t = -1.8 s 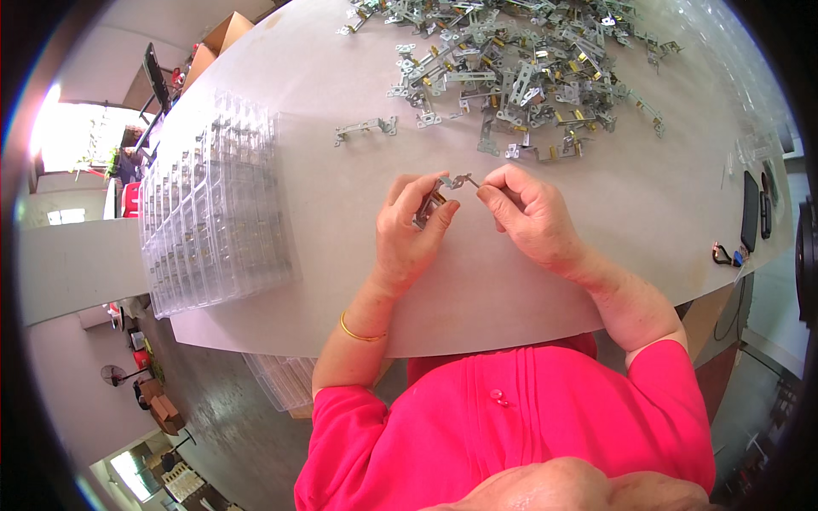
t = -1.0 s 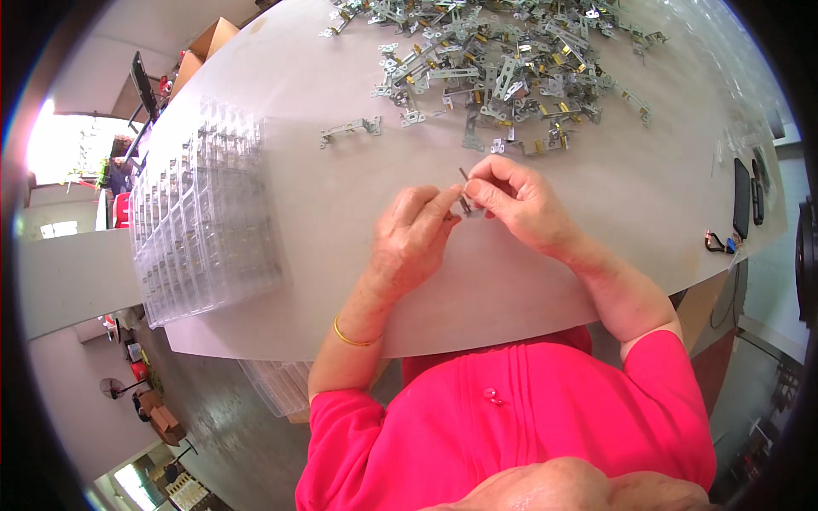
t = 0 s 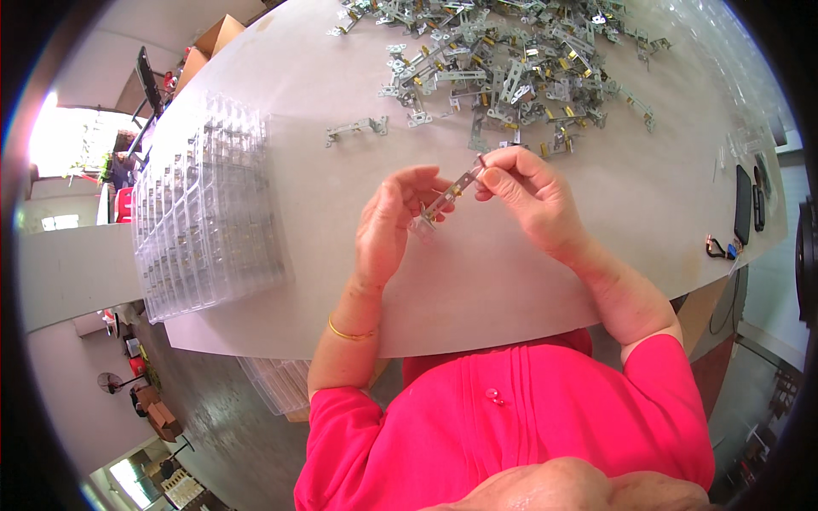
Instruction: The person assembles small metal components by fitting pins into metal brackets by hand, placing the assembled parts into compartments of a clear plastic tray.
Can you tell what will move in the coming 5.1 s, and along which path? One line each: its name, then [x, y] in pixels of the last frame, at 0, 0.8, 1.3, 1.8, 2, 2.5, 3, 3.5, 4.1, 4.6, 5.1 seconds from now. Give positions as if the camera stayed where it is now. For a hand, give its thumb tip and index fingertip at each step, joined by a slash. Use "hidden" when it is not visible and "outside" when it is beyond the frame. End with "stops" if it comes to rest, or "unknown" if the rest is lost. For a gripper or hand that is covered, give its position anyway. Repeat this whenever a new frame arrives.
silver metal bracket: [447, 197] [430, 211] [433, 197] [444, 207] [459, 216] [428, 210] [433, 200] [455, 216] [445, 209] [468, 206] [449, 186]
thin metal pin: [481, 161] [462, 189] [459, 195] [458, 203] [464, 192] [463, 188] [461, 192] [461, 203] [468, 186] [475, 171] [466, 182]
left hand: [420, 197]/[433, 172] [419, 192]/[440, 210] [431, 196]/[435, 218] [455, 211]/[435, 221] [465, 222]/[445, 226] [415, 187]/[433, 214] [427, 197]/[434, 220] [460, 224]/[437, 231] [456, 213]/[435, 221] [459, 225]/[461, 217] [449, 207]/[442, 191]
right hand: [485, 181]/[483, 182] [472, 198]/[472, 203] [469, 208]/[473, 205] [469, 209]/[465, 201] [473, 203]/[471, 196] [472, 196]/[472, 203] [471, 196]/[471, 202] [472, 201]/[464, 204] [474, 193]/[470, 196] [484, 178]/[477, 184] [474, 193]/[476, 190]

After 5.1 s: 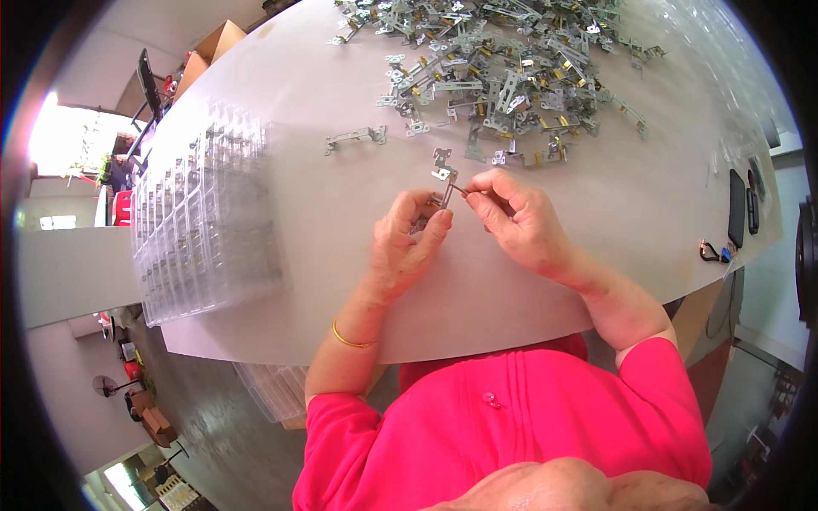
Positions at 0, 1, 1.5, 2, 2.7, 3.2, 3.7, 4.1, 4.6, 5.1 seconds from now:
silver metal bracket: [445, 194] [433, 187] [419, 181] [422, 178] [423, 177] [423, 168] [430, 169] [436, 165] [412, 196] [412, 196]
thin metal pin: [461, 190] [451, 206] [452, 202] [465, 201] [471, 182] [471, 171] [472, 174] [483, 156] hidden hidden
left hand: [445, 215]/[438, 200] [425, 206]/[421, 194] [406, 195]/[404, 204] [423, 192]/[408, 193] [412, 175]/[396, 179] [419, 172]/[405, 180] [433, 179]/[416, 180] [429, 164]/[407, 168] [477, 317]/[462, 319] [269, 378]/[269, 381]
right hand: [470, 201]/[472, 198] [465, 217]/[467, 216] [464, 211]/[464, 212] [473, 207]/[474, 211] [478, 188]/[477, 195] [476, 177]/[479, 186] [477, 182]/[480, 190] [487, 164]/[486, 171] [512, 149]/[505, 154] [505, 150]/[499, 155]

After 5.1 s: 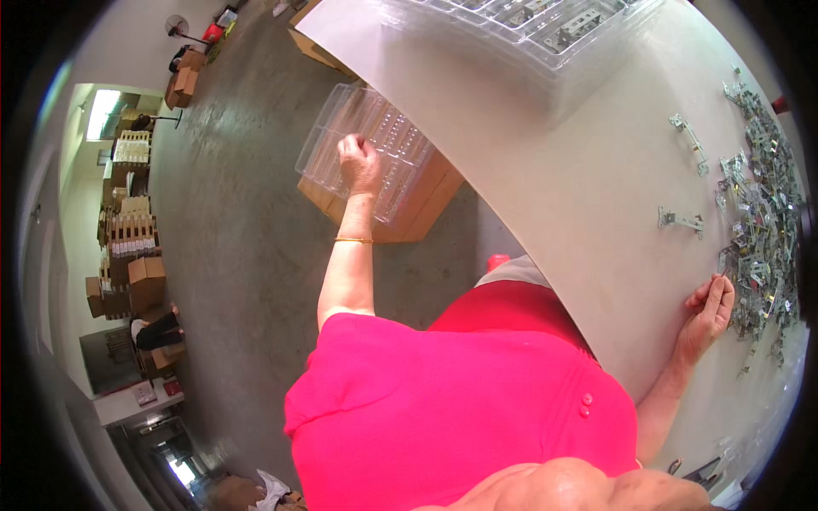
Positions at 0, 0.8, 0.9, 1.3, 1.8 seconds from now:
clear plastic compartment tray: [367, 151] [375, 160] [362, 163] [297, 144] outside
left hand: [368, 140]/[363, 142] [391, 184]/[383, 180] [376, 184]/[370, 182] [310, 172]/[307, 176] outside

